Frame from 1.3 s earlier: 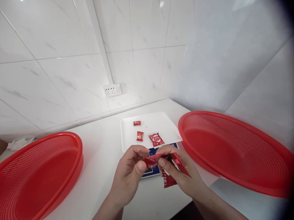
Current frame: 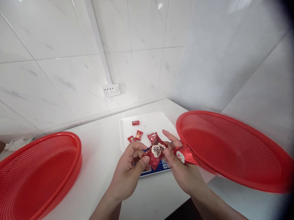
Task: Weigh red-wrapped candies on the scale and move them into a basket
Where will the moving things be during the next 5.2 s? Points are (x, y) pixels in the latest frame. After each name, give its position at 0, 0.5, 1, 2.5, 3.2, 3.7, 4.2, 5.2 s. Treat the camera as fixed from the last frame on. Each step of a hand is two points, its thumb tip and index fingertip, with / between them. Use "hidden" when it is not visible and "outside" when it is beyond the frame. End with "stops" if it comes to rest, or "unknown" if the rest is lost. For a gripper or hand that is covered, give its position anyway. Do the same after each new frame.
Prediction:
dark red candy packet with white label: (156, 153) (153, 159) (141, 144) (137, 140) (150, 148) (149, 154) (144, 150) (136, 141)
shiny red candy packet with round label: (184, 156) (183, 164) (177, 161) (153, 158) (151, 159) (153, 166) (152, 168) (149, 137)
left hand: (147, 155)/(146, 150) (147, 157)/(144, 151) (131, 150)/(139, 149) (137, 158)/(144, 155) (149, 160)/(148, 168) (150, 161)/(150, 170) (146, 157)/(148, 171) (135, 145)/(133, 138)
right hand: (165, 148)/(163, 133) (159, 156)/(161, 164) (156, 156)/(158, 166) (166, 159)/(146, 155) (160, 159)/(156, 149) (154, 162)/(159, 175) (156, 159)/(164, 176) (155, 133)/(154, 125)

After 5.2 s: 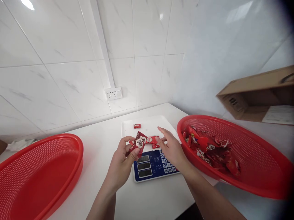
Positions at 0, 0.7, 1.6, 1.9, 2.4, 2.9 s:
dark red candy packet with white label: (139, 144) (156, 129) (153, 127) stops
shiny red candy packet with round label: (151, 140) (149, 140) (148, 137) (148, 137) (146, 132) (147, 132)
left hand: (138, 147)/(136, 140) (137, 145)/(137, 139) (132, 144)/(131, 138) stops
right hand: (157, 136)/(156, 128) (160, 127)/(159, 133) (152, 134)/(148, 131) (149, 136)/(148, 132) (149, 136)/(147, 129) (155, 138)/(152, 136)

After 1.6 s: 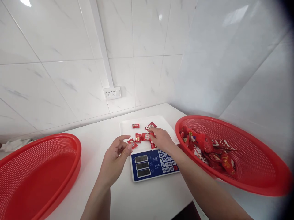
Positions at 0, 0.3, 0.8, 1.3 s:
red candy with white lettering: (153, 145) (153, 145) (153, 145) (155, 139)
left hand: (131, 143)/(130, 138) (131, 144)/(130, 139) (131, 144)/(131, 140) (131, 144)/(133, 144)
right hand: (150, 134)/(147, 131) (148, 136)/(146, 132) (147, 135)/(145, 129) (153, 138)/(151, 136)

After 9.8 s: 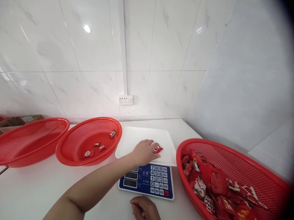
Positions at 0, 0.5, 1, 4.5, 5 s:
large red plastic basket: (31, 141) (31, 141) (31, 141) hidden (75, 149)
left hand: (160, 155)/(160, 147) (125, 139)/(128, 135) (76, 155)/(78, 146) unknown
right hand: (131, 204)/(128, 204) (131, 204)/(129, 205) (132, 202)/(129, 204) (147, 206)/(138, 203) (197, 163)/(199, 152)

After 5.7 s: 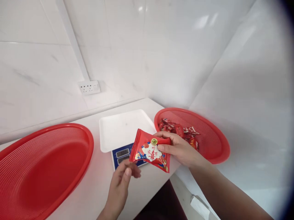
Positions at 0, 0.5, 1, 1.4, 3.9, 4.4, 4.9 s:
large red snack packet with colorful print: (152, 150) (142, 159) (140, 160) (126, 126) (124, 125) stops
red and white wrapped candies: hidden hidden hidden hidden hidden (182, 131) (189, 123)
left hand: (130, 168)/(137, 166) (129, 167)/(136, 162) (138, 163)/(140, 163) (121, 160)/(122, 155) unknown
right hand: (156, 147)/(151, 140) (148, 167)/(145, 169) (145, 166)/(145, 169) (137, 135)/(134, 131) (193, 127)/(185, 123) (189, 138)/(181, 130) (190, 120)/(190, 113)

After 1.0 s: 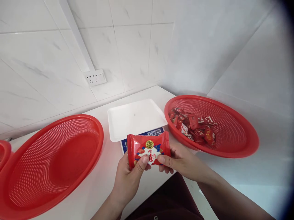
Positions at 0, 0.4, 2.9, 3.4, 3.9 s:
large red snack packet with colorful print: (148, 150) (134, 116) (131, 115) stops
red and white wrapped candies: hidden hidden hidden (195, 120) (207, 111)
left hand: (147, 154)/(149, 153) (129, 150)/(130, 144) unknown
right hand: (155, 158)/(155, 159) (145, 125)/(142, 121) (211, 115)/(201, 111) (204, 127)/(194, 119) (209, 108)/(210, 99)

